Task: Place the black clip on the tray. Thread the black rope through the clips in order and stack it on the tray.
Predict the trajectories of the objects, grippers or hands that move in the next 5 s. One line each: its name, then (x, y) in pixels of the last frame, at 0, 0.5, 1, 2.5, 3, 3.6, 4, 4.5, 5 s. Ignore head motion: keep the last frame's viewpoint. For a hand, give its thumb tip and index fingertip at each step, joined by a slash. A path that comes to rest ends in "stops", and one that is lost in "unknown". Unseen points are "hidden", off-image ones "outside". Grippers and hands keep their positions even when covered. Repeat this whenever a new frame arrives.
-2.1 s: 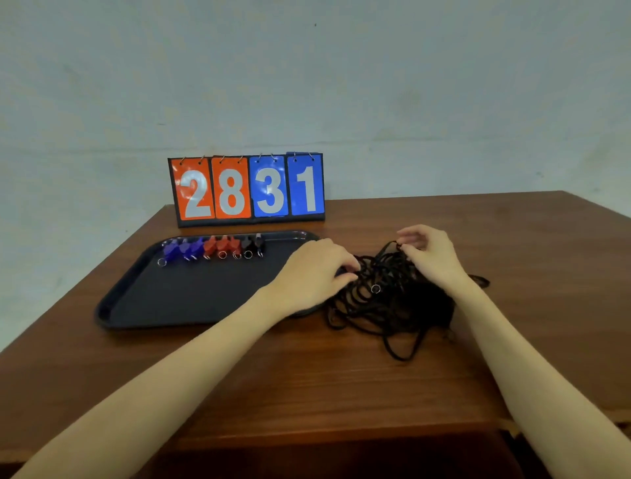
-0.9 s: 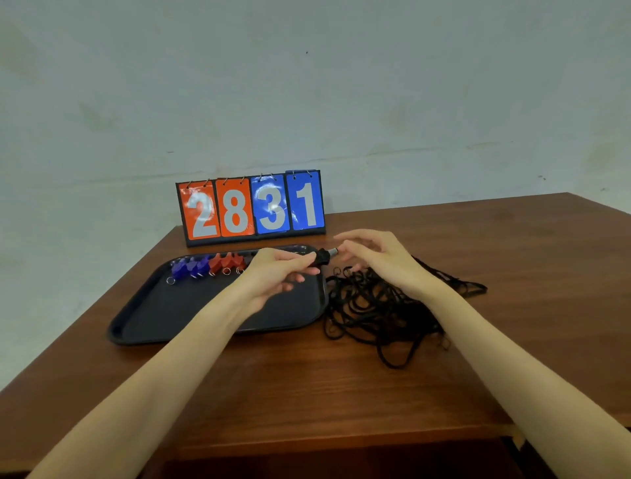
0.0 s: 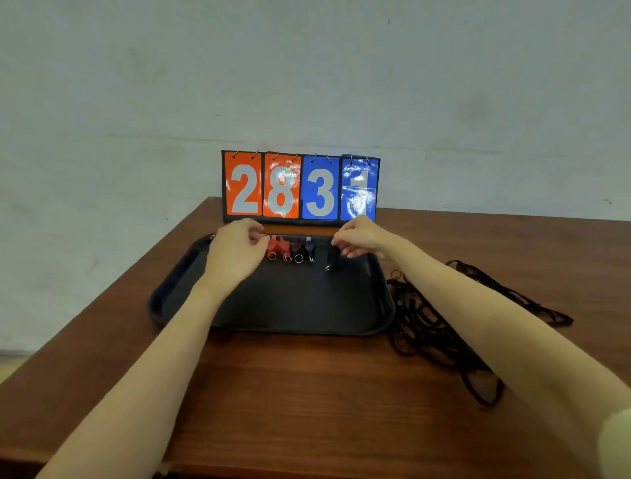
black whistle-shaped clip: (332, 256) (328, 253) (321, 251) hidden (324, 249) stops
black lanyard rope: hidden hidden hidden (456, 291) (508, 263) (445, 238) (398, 239) (329, 240) (293, 261)
left hand: (267, 235)/(262, 223) (280, 241)/(277, 228) (278, 240)/(273, 229) (391, 252)/(396, 243) (415, 268)/(417, 259) (303, 207)/(312, 209) (237, 210)/(243, 207) (202, 213)/(196, 214) (193, 245)/(182, 248)
right hand: (334, 241)/(334, 244) (335, 238)/(335, 238) (338, 264)/(320, 249) (412, 288)/(414, 287) (433, 262)/(432, 263) (445, 243)/(447, 271) (457, 239)/(471, 269) (397, 243)/(393, 259) (371, 254)/(366, 257)

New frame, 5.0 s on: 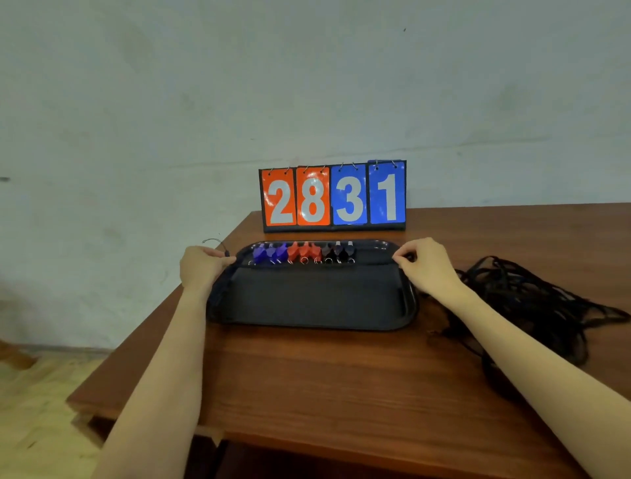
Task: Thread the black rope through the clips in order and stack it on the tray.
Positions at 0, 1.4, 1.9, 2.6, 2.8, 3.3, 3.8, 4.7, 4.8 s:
black lanyard rope: (314, 264) (340, 277) (340, 277) (340, 277) (340, 277) (340, 277) hidden hidden hidden
black lanyard rope: hidden (438, 290) (467, 252) (422, 227) (388, 231) (318, 251) (312, 273) (317, 278) (317, 278)
left hand: (235, 255)/(227, 258) (368, 245)/(365, 238) (443, 260)/(443, 234) (350, 212)/(358, 211) (306, 205)/(313, 204) (226, 225)/(224, 231) (232, 254)/(228, 256) (272, 244)/(266, 234) (295, 245)/(290, 234)
right hand: (395, 255)/(391, 259) (438, 292)/(439, 290) (455, 250)/(452, 252) (468, 219)/(495, 249) (457, 228)/(481, 255) (409, 256)/(404, 260) (392, 261)/(393, 261) (430, 317)/(430, 311) (442, 335)/(433, 323)

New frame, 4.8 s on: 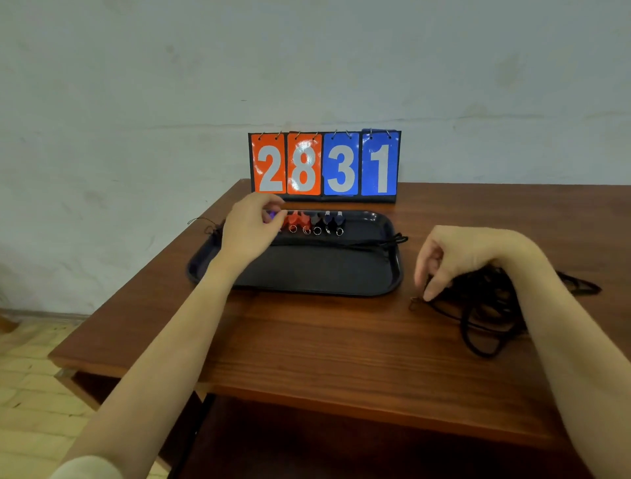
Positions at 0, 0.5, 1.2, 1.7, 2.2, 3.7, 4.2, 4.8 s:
black lanyard rope: (432, 301) (443, 284) (452, 240) (440, 208) (412, 210) (308, 243) stops
left hand: (285, 210)/(281, 199) (361, 228)/(365, 223) (433, 232)/(436, 226) (378, 182)/(384, 181) (318, 181)/(323, 184) (221, 226)/(219, 229) (225, 222)/(217, 223) (391, 281)/(397, 271)
right hand: (425, 300)/(417, 289) (431, 282)/(433, 280) (436, 240)/(435, 243) (450, 224)/(458, 242) (477, 194)/(499, 218) (391, 231)/(392, 232) (394, 230)/(401, 226) (443, 237)/(451, 240)

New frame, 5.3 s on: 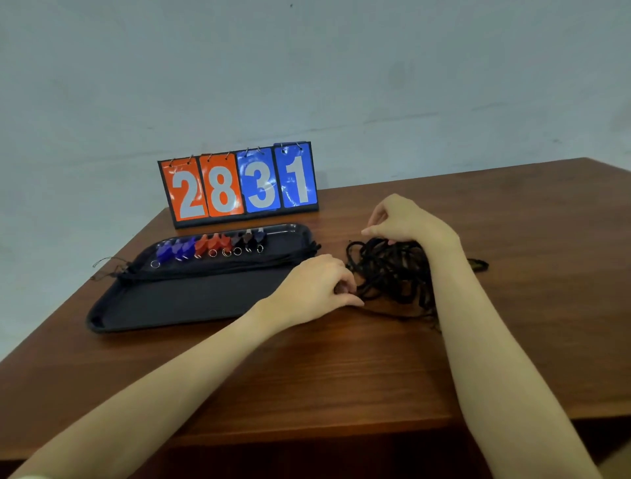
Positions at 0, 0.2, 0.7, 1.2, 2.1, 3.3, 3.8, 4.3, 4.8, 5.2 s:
black lanyard rope: hidden (359, 282) (350, 207) (369, 177) (366, 174) (391, 157) (387, 209) (370, 180) (364, 171) (305, 189)
black lanyard rope: hidden hidden hidden hidden hidden hidden (331, 280) (366, 331) stops
left hand: (366, 298)/(355, 292) (360, 277)/(355, 277) (323, 201)/(325, 207) (349, 227)/(352, 230) (359, 250)/(360, 223) (377, 227)/(380, 214) (351, 202)/(366, 189) (354, 214)/(344, 196) (299, 160)/(306, 160) (208, 166)/(202, 165)
right hand: (361, 229)/(367, 230) (363, 222)/(363, 232) (347, 195)/(344, 230) (373, 173)/(363, 187) (372, 177)/(360, 186) (395, 165)/(379, 166) (391, 210)/(382, 216) (374, 182)/(363, 191) (392, 162)/(387, 194) (371, 197)/(404, 218)

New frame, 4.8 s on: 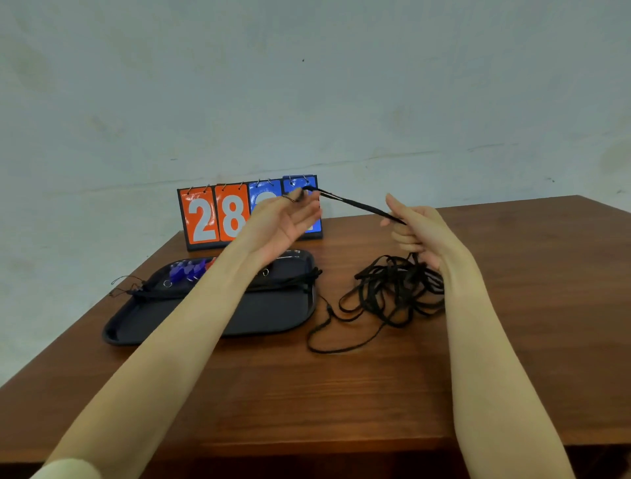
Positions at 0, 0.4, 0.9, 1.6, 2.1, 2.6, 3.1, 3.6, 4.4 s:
black lanyard rope: (360, 205) (307, 219) (297, 215) (292, 214) (247, 224) (222, 286) (220, 291) (226, 290) (226, 290)
left hand: (303, 194)/(309, 194) (223, 196)/(218, 195) (188, 190)/(188, 191) (275, 158)/(282, 164) (160, 205)/(167, 206) (138, 272)/(141, 274) (145, 292)/(138, 291) (204, 274)/(206, 263) (338, 302)/(335, 297)
right hand: (385, 197)/(382, 225) (367, 228)/(397, 248) (397, 219)/(399, 249) (313, 250)/(319, 203) (306, 230)/(315, 254) (305, 262)/(303, 267) (300, 276)/(302, 275) (326, 263)/(330, 263) (364, 252)/(365, 255)

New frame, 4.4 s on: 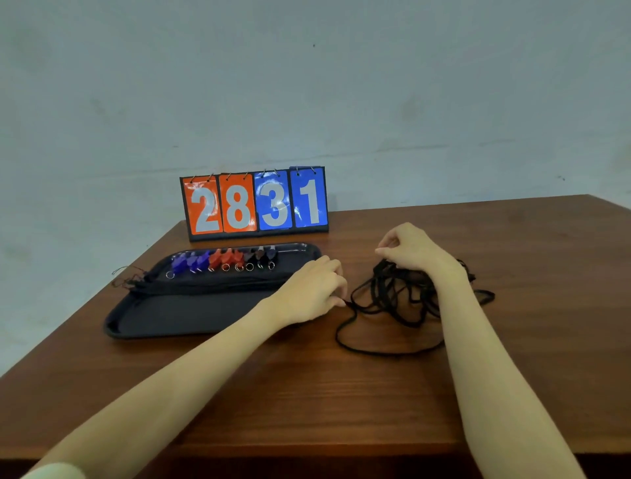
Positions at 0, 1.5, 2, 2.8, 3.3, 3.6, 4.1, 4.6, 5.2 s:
black lanyard rope: (373, 354) (309, 226) (335, 228) (334, 297) (338, 318) (337, 323) (332, 309) (330, 309) (306, 288)
left hand: (348, 298)/(345, 293) (181, 205)/(188, 202) unknown
right hand: (376, 248)/(376, 251) (396, 225)/(398, 263) (426, 231)/(421, 257) (399, 236)/(388, 233) (389, 237)/(386, 234) (392, 225)/(388, 223) (435, 195)/(439, 197) (432, 230)/(432, 227) (365, 205)/(345, 222)

